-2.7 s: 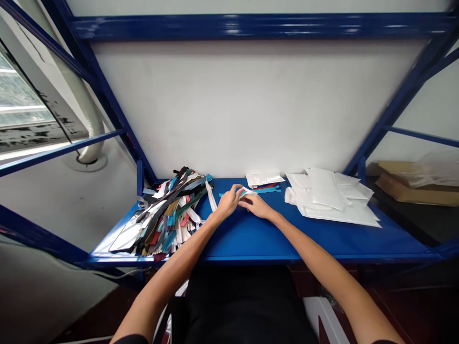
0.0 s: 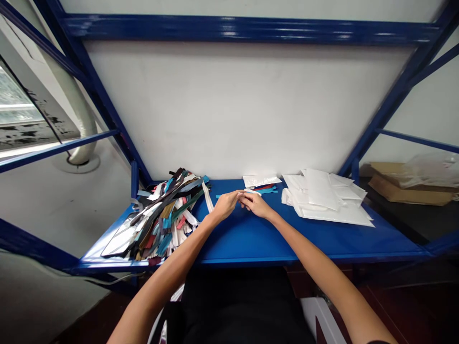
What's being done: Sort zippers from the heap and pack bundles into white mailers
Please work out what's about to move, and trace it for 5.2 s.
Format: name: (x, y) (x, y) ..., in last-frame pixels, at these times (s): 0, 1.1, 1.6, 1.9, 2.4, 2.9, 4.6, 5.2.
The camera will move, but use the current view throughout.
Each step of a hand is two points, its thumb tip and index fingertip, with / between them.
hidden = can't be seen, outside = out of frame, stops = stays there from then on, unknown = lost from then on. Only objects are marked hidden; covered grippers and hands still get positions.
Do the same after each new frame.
white zipper: (245, 193) (232, 192) (233, 181) (248, 190) stops
cream zipper: (207, 197) (207, 197) (207, 197) (208, 202) (231, 208) (246, 218) (234, 233) (241, 218)
left hand: (240, 194)/(246, 194) (242, 193)/(244, 192) (207, 173)/(210, 184) (214, 191)/(206, 197) (242, 202)/(239, 202) (242, 194)/(241, 201) (240, 192)/(236, 203) (228, 181)/(226, 189)
right hand: (239, 196)/(241, 206) (241, 195)/(243, 202) (266, 183)/(265, 185) (274, 187)/(273, 189) (249, 186)/(242, 194) (245, 191)/(245, 191) (239, 200)/(243, 205) (240, 199)/(240, 203)

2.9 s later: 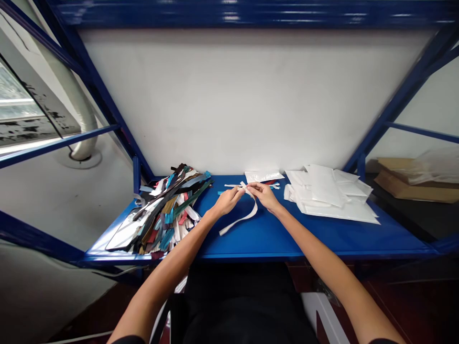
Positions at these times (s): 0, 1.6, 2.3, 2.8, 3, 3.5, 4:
cream zipper: (248, 214) (236, 228) (242, 214) (229, 188) (241, 195) (234, 179) (242, 181)
left hand: (243, 190)/(243, 197) (242, 188)/(237, 199) (229, 177)/(228, 185) unknown
right hand: (247, 187)/(246, 187) (241, 196)/(245, 201) (242, 195)/(242, 199) (254, 187)/(254, 192) (249, 189)/(250, 193) (258, 184)/(257, 187) (274, 182)/(273, 185)

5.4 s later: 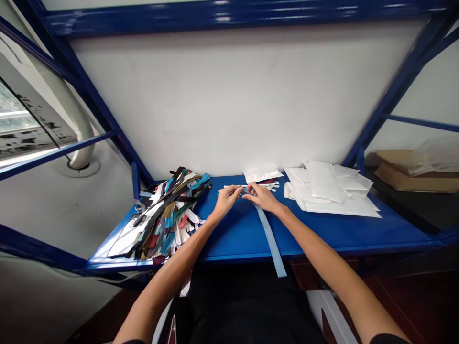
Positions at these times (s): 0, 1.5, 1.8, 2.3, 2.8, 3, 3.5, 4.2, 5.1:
gray-blue zipper: (268, 232) (226, 190) (232, 178) (240, 189) (217, 191) stops
left hand: (243, 188)/(243, 193) (244, 190)/(247, 188) (204, 172)/(211, 171) (206, 184)/(205, 190) (241, 188)/(241, 189) (242, 187)/(241, 190) (244, 189)/(243, 190) (243, 189)/(243, 199) (240, 187)/(245, 194)
right hand: (242, 196)/(247, 193) (240, 196)/(247, 201) (262, 182)/(263, 186) (266, 185)/(267, 182) (243, 191)/(242, 189) (245, 187)/(245, 190) (242, 192)/(244, 191) (245, 191)/(241, 190) (241, 192)/(244, 194)

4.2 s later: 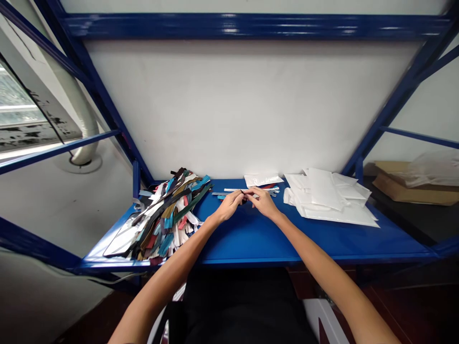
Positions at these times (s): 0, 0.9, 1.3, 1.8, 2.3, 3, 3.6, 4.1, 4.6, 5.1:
black zipper: (244, 197) (242, 197) (240, 197) (217, 202) (235, 181) (228, 200) (239, 186) (238, 192) hidden hidden
dark green zipper: (197, 199) (197, 199) (197, 199) (197, 199) (197, 199) (197, 199) hidden hidden (233, 200) (216, 204)
left hand: (244, 193)/(243, 203) (241, 191)/(246, 198) (241, 190)/(247, 192) (245, 193)/(244, 201) (208, 175)/(213, 177) (246, 194)/(246, 195) (211, 178)/(212, 182) (210, 186)/(212, 188) (247, 196)/(248, 195) (247, 196)/(248, 194)
right hand: (246, 195)/(242, 193) (242, 195)/(244, 198) (243, 197)/(244, 201) (242, 200)/(241, 204) (258, 186)/(260, 190) (243, 198)/(250, 192) (263, 190)/(263, 187) (255, 189)/(254, 190) (249, 188)/(245, 190) (244, 201)/(245, 205)

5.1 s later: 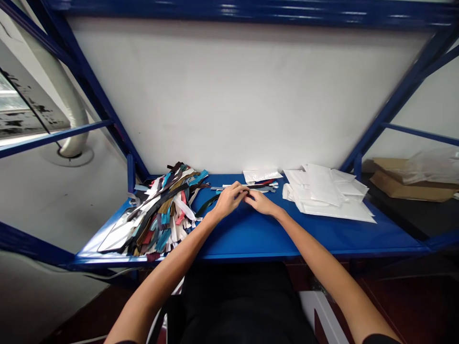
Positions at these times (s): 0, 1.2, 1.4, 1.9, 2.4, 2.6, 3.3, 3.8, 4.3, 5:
dark green zipper: (214, 200) (236, 175) (243, 180) (242, 188) (247, 186) stops
dark brown zipper: hidden hidden hidden hidden hidden (189, 196) (215, 195) (285, 191) (265, 186) (248, 173)
left hand: (246, 192)/(248, 190) (209, 170)/(216, 170) (215, 177)/(215, 176) (244, 191)/(245, 188) (209, 184)/(210, 185) (205, 187)/(209, 187) (247, 190)/(251, 184) (235, 193)/(235, 185) (248, 193)/(248, 186) (206, 177)/(210, 181)
right hand: (243, 197)/(244, 201) (260, 179)/(261, 185) (270, 173)/(269, 179) (241, 193)/(244, 199) (275, 182)/(275, 183) (271, 187)/(270, 181) (247, 185)/(248, 193) (310, 156)/(305, 167) (248, 189)/(248, 195) (282, 171)/(280, 176)

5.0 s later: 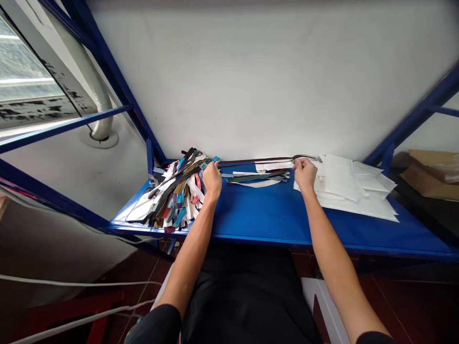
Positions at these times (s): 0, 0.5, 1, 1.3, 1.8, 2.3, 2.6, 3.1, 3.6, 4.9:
red zipper: hidden hidden hidden hidden hidden hidden (272, 170) (272, 170) (272, 170) (258, 177)
dark brown zipper: (258, 161) (249, 175) (248, 159) (256, 176) (262, 190) (260, 188) (253, 190) hidden hidden hidden
left hand: (216, 162)/(220, 167) (255, 176)/(257, 172) (205, 149)/(210, 154) (212, 175)/(209, 182) (260, 194)/(258, 187) (252, 188)/(253, 179) (247, 188)/(256, 184) (250, 189)/(254, 183) (251, 189)/(252, 179) (245, 185)/(253, 181)
right hand: (296, 160)/(292, 165) (254, 178)/(256, 182) (284, 165)/(285, 168) (299, 173)/(302, 178) (268, 177)/(265, 176) (271, 180)/(265, 174) (271, 180)/(266, 182) (273, 181)/(265, 183) (276, 186)/(265, 189) (274, 188)/(262, 178)

